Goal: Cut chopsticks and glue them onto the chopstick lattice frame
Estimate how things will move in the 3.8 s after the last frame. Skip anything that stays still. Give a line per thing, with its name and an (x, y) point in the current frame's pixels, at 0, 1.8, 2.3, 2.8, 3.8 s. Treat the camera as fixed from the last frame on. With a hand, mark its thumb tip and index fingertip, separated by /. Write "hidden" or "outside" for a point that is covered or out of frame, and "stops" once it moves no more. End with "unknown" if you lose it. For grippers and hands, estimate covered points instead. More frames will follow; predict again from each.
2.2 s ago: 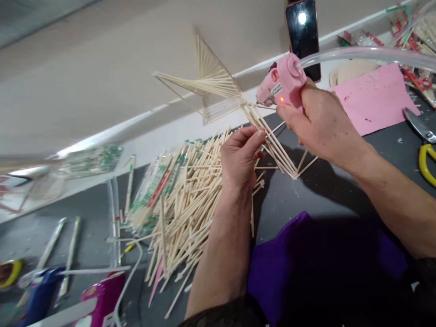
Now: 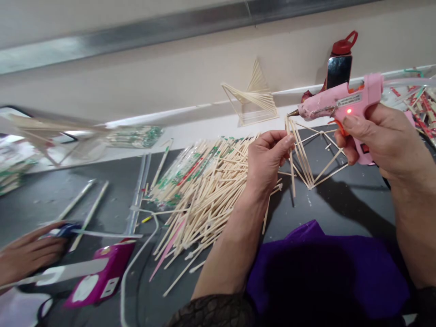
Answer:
pink hot glue gun: (347, 103) outside outside (385, 171) (385, 171)
wooden chopstick: (291, 158) (365, 201) (392, 205) (378, 199) (296, 167)
left hand: (208, 140)/(204, 143) (238, 155)/(235, 153) (246, 159)/(245, 157) (247, 159)/(243, 154) (209, 125)/(202, 121)
right hand: (249, 119)/(251, 138) (295, 152)/(291, 154) (306, 163)/(307, 157) (236, 163)/(237, 169) (223, 141)/(218, 146)

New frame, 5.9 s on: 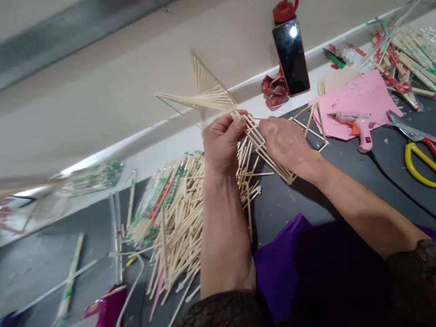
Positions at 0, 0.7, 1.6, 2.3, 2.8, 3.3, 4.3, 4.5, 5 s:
wooden chopstick: (264, 145) (265, 144) (264, 134) (266, 136) (267, 140) (267, 140) (265, 138) (265, 139) (267, 140)

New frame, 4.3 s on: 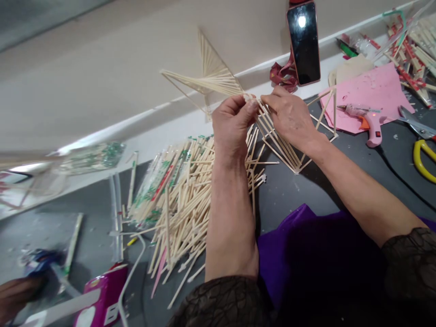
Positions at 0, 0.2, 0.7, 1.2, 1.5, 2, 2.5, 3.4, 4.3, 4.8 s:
wooden chopstick: (276, 131) (276, 132) (278, 134) (279, 134) (279, 134) (278, 134) (277, 135) (278, 135) (278, 131) (279, 122)
left hand: (173, 105)/(168, 105) (174, 105)/(169, 106) (174, 104)/(170, 105) (174, 105)/(169, 104) (174, 105)/(170, 105) (174, 105)/(167, 105) (174, 106)/(167, 105) (176, 106)/(167, 105) (175, 104)/(177, 104) (176, 105)/(177, 101)
right hand: (180, 108)/(176, 116) (179, 109)/(174, 116) (180, 105)/(177, 112) (182, 106)/(179, 112) (187, 109)/(178, 110) (187, 109)/(180, 105) (188, 110)/(176, 113) (188, 111)/(174, 117) (185, 107)/(176, 111) (216, 135)/(218, 142)

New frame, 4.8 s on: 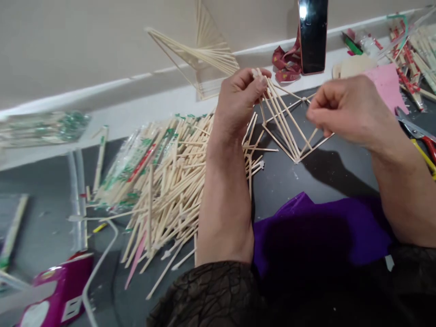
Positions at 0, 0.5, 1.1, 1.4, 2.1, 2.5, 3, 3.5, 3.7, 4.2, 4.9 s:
wooden chopstick: (284, 114) (286, 105) (282, 100) (283, 101) (281, 107) (281, 112) (280, 114) (283, 116) stops
right hand: (224, 120)/(225, 127) (231, 155)/(231, 157) (219, 159)/(220, 162) (215, 159)/(218, 164) stops

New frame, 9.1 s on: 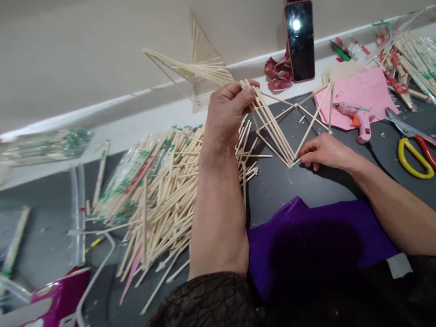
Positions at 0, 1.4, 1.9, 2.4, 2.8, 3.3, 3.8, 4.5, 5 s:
pink hot glue gun: (358, 114) (358, 114) (358, 114) (358, 114) (397, 110) (422, 98) (415, 98) (426, 86) (432, 81)
wooden chopstick: (272, 120) (272, 120) (273, 120) (278, 118) (280, 117) (281, 117) (279, 117) (279, 117) (279, 109)
right hand: (213, 164)/(213, 166) (207, 162)/(214, 165) (213, 162)/(216, 166) (279, 117)/(276, 128) (267, 131)/(276, 137) (281, 118)/(284, 127) (280, 120)/(288, 116) (279, 116)/(281, 121) (290, 131)/(288, 129)

